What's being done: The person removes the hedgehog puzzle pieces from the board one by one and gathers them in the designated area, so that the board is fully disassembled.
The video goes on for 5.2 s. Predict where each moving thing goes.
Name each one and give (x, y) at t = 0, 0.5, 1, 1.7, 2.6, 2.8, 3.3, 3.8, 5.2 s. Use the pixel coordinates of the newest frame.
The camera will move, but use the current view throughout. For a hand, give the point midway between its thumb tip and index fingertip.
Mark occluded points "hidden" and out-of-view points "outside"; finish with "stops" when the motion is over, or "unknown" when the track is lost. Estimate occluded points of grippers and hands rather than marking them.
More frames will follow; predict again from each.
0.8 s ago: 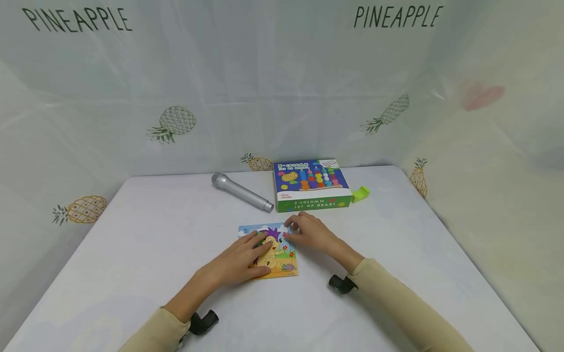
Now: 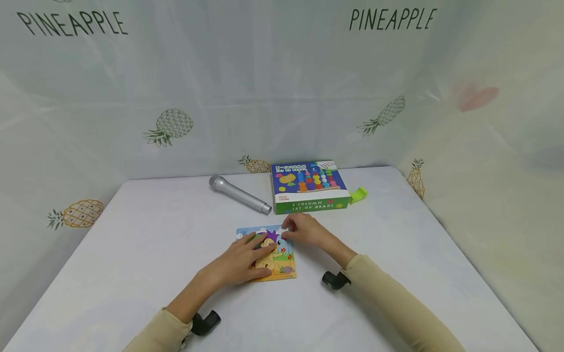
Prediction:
puzzle piece with pink butterfly: (280, 236) (280, 236) (280, 235) (281, 234) (281, 232) (284, 231) (303, 232) (336, 229) (364, 228)
right hand: (283, 234) (283, 233) (282, 234) (283, 232) (284, 226) (287, 226) (309, 225) (344, 222) (371, 222)

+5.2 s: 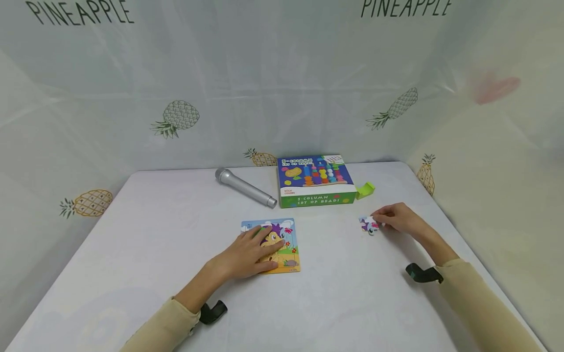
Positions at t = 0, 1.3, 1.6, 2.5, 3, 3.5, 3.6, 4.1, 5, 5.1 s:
right hand: (379, 219) (368, 217) (353, 218) (305, 224) (287, 229) (283, 230) stops

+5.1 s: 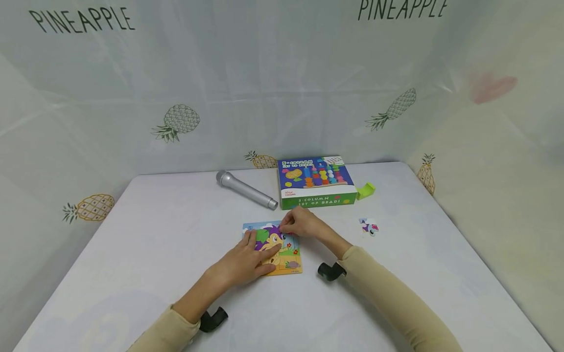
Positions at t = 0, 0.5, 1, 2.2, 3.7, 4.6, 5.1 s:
puzzle piece with purple spikes and green leaves: (270, 232) (269, 231) (270, 230) (288, 221) (347, 226) stops
right hand: (281, 232) (280, 234) (280, 230) (300, 220) (360, 225) (358, 225) (343, 224)

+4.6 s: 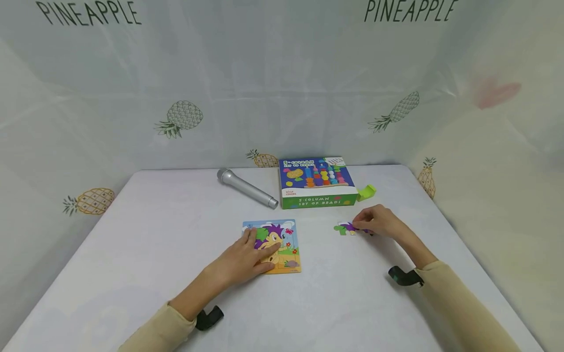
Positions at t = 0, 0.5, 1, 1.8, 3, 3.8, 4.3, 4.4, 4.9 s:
right hand: (358, 226) (343, 225) (318, 228) (275, 230) (264, 227) (262, 228) stops

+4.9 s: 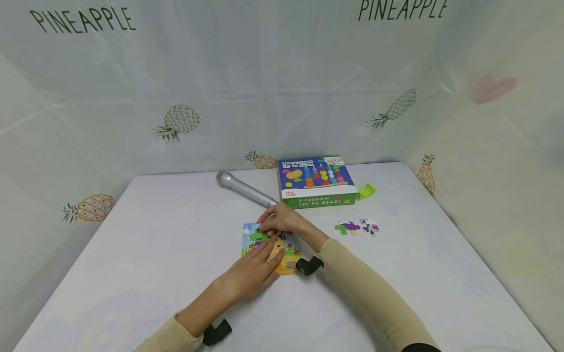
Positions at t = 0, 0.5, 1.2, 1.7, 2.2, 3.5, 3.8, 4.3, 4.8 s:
puzzle piece with sky and green treetop: (252, 232) (253, 232) (293, 226) (315, 229) (323, 229) (326, 229) hidden hidden hidden
right hand: (259, 229) (261, 228) (299, 221) (322, 223) (330, 224) (325, 224) (310, 230) (290, 237) (285, 243)

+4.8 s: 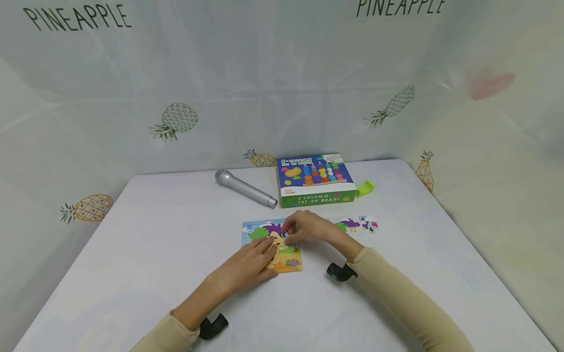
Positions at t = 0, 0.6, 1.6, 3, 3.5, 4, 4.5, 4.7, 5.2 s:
puzzle piece with hedgehog face and flowers: (285, 244) (286, 244) (285, 241) (358, 241) (373, 242) stops
right hand: (284, 241) (284, 244) (285, 239) (362, 238) (376, 238) (379, 239) (378, 237) (375, 236) (330, 236)

